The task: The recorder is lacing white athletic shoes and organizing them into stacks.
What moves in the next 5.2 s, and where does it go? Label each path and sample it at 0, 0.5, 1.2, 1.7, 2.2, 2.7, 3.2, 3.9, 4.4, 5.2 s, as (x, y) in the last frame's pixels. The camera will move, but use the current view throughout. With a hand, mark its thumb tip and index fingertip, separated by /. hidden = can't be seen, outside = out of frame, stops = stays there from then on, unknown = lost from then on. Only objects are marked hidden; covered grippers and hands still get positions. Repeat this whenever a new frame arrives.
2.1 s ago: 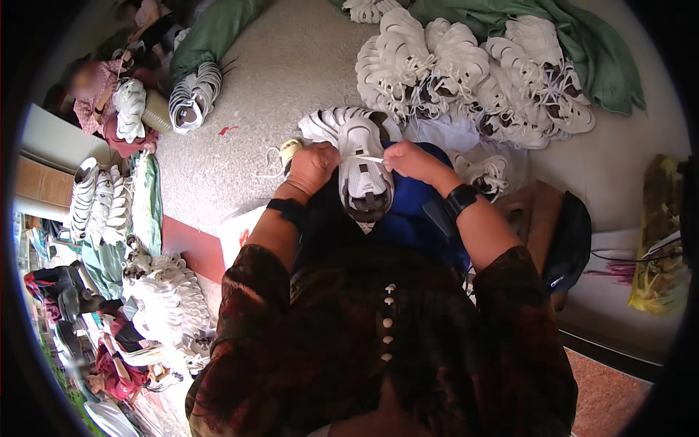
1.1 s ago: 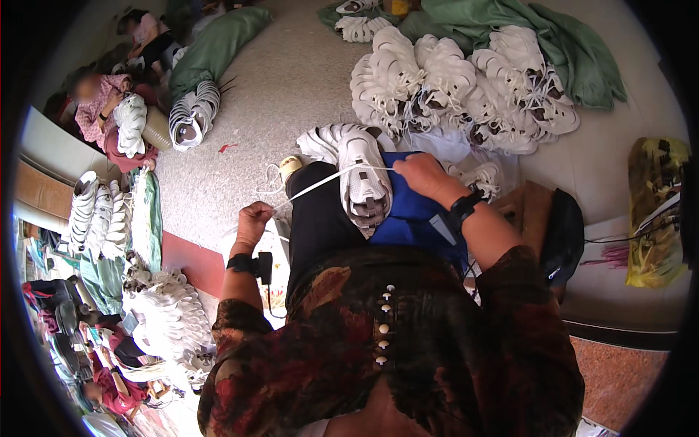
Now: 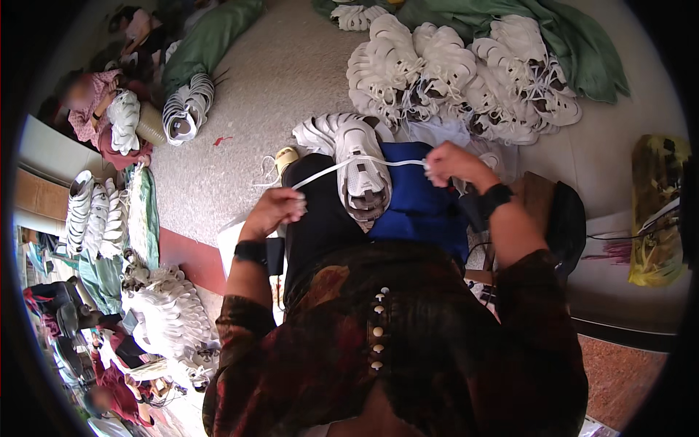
white shoelace: (360, 158) (360, 157) (361, 159) (375, 150) (338, 157) (347, 157) (348, 158) (386, 146) (379, 152) (344, 164)
left hand: (301, 201)/(301, 202) (345, 167)/(341, 170) (360, 165)/(359, 165) (363, 160)/(357, 162) (327, 165)/(324, 165) (345, 154)/(344, 158) (345, 158)/(341, 160) (348, 167)/(341, 168) (339, 174)/(338, 170) (336, 171)/(338, 166)
right hand: (429, 171)/(433, 175) (373, 154)/(382, 154) (370, 163)/(370, 161) (376, 159)/(373, 156) (352, 163)/(353, 161) (358, 167)/(360, 163) (354, 166)/(356, 165) (352, 165)/(353, 164) (350, 170)/(351, 170) (352, 170)/(354, 165)

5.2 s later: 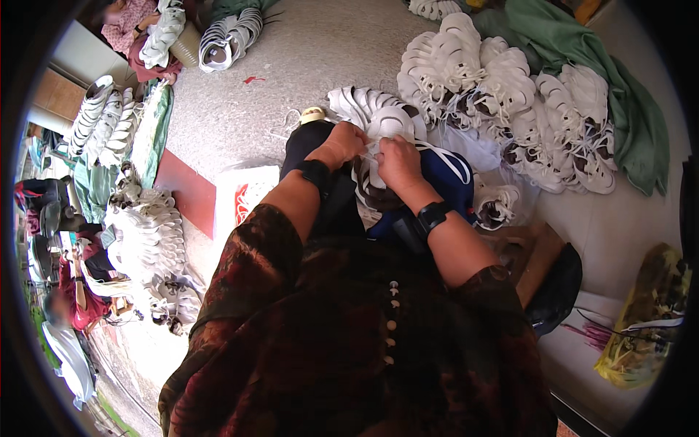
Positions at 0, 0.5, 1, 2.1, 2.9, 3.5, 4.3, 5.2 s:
white shoelace: (374, 146) (385, 139) (403, 144) (397, 154) (408, 161) (399, 158) (387, 151) (390, 150)
left hand: (363, 150)/(365, 145) (366, 144)/(364, 141) (369, 153)/(369, 151) (246, 175)/(243, 180) (379, 116)/(380, 125) (213, 154)/(209, 176) (307, 140)/(303, 145) (386, 141)/(382, 144)
right hand: (379, 155)/(384, 151) (404, 130)/(405, 137) (455, 124)/(451, 133) (602, 204)/(592, 221) (587, 235)/(575, 249) (604, 220)/(600, 234) (439, 154)/(441, 157) (401, 145)/(404, 147)

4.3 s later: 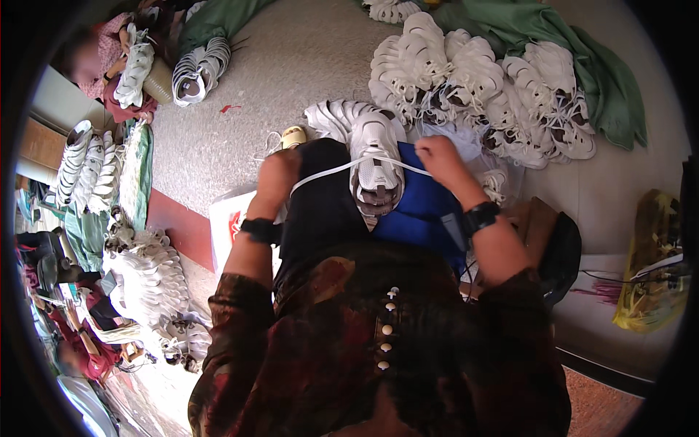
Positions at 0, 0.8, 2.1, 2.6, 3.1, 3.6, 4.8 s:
left hand: (292, 160)/(289, 165) (368, 148)/(365, 152) (333, 175)/(331, 173) (334, 165)/(335, 158) (344, 138)/(340, 136) (255, 202)/(256, 202) (351, 163)/(350, 164)
right hand: (421, 151)/(423, 153) (383, 149)/(387, 151) (424, 174)/(428, 173) (417, 171)/(427, 169) (431, 139)/(432, 137) (483, 178)/(480, 176) (393, 155)/(399, 157)

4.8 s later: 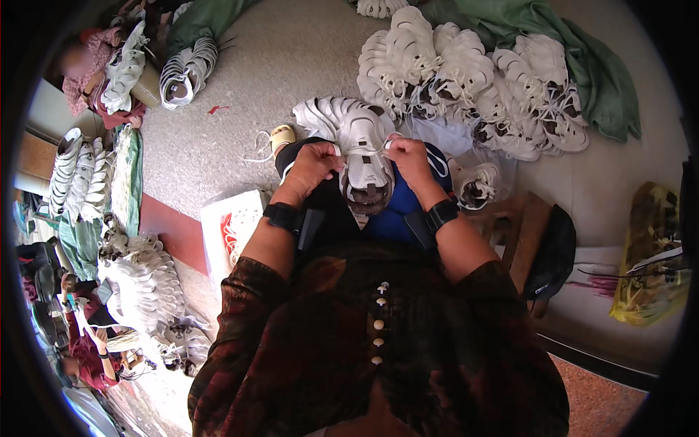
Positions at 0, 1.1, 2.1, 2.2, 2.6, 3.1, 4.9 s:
white shoelace: (366, 153) (380, 149) (355, 152) (355, 152) (354, 155) (349, 150) (372, 147)
left hand: (341, 161)/(340, 163) (376, 161)/(371, 162) (347, 153)/(345, 152) (347, 152)/(344, 151) (349, 154)/(342, 157) (348, 162)/(346, 161) (351, 159)/(348, 162)
right hand: (383, 152)/(390, 154) (387, 157)/(383, 153) (359, 162)/(361, 159) (359, 162)/(361, 159) (358, 161)/(360, 159) (360, 161)/(358, 162) (414, 163)/(411, 160)

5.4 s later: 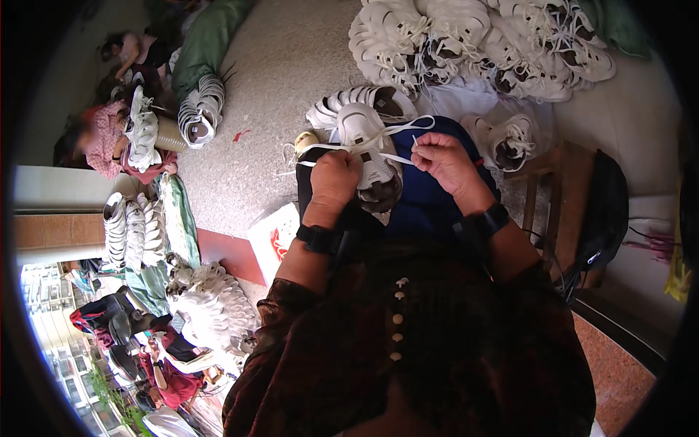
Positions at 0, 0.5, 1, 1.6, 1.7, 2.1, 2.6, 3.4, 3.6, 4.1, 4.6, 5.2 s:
right hand: (420, 147)/(417, 145) (421, 148)/(418, 146) (420, 148)/(418, 147) (373, 151)/(373, 156) (373, 151)/(371, 154) (374, 150)/(373, 151) (389, 141)/(389, 144) (384, 156)/(384, 156) (381, 156)/(380, 159) (380, 156)/(380, 157) (379, 158)/(376, 156) (380, 155)/(377, 151)

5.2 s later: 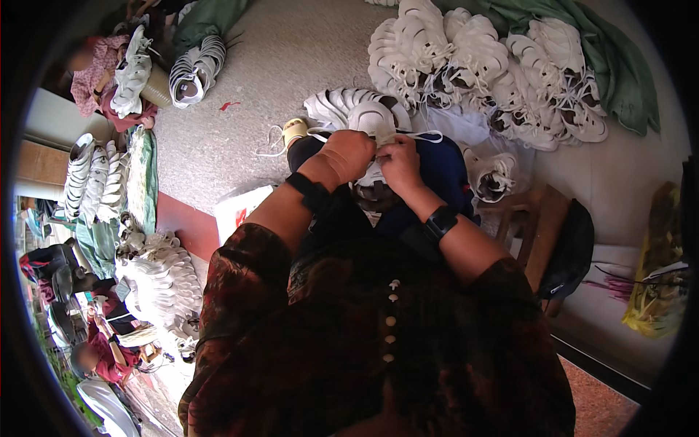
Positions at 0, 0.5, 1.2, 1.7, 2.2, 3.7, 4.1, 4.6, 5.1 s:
white shoelace: (380, 143) (365, 146) (374, 154) (372, 151) (374, 148) (376, 158) (374, 151) stops
left hand: (362, 156)/(361, 152) (333, 154)/(335, 150) (214, 185)/(216, 187) (344, 154)/(333, 155) (360, 137)/(358, 140) (358, 172)/(348, 159) (358, 158)/(354, 151) (359, 146)/(354, 143) (352, 168)/(352, 166)
right hand: (382, 157)/(380, 153) (382, 165)/(378, 154) (544, 157)/(546, 153) (397, 150)/(403, 149) (384, 134)/(384, 139) (402, 165)/(402, 151) (397, 160)/(395, 149) (393, 155)/(400, 154) (401, 153)/(404, 151)

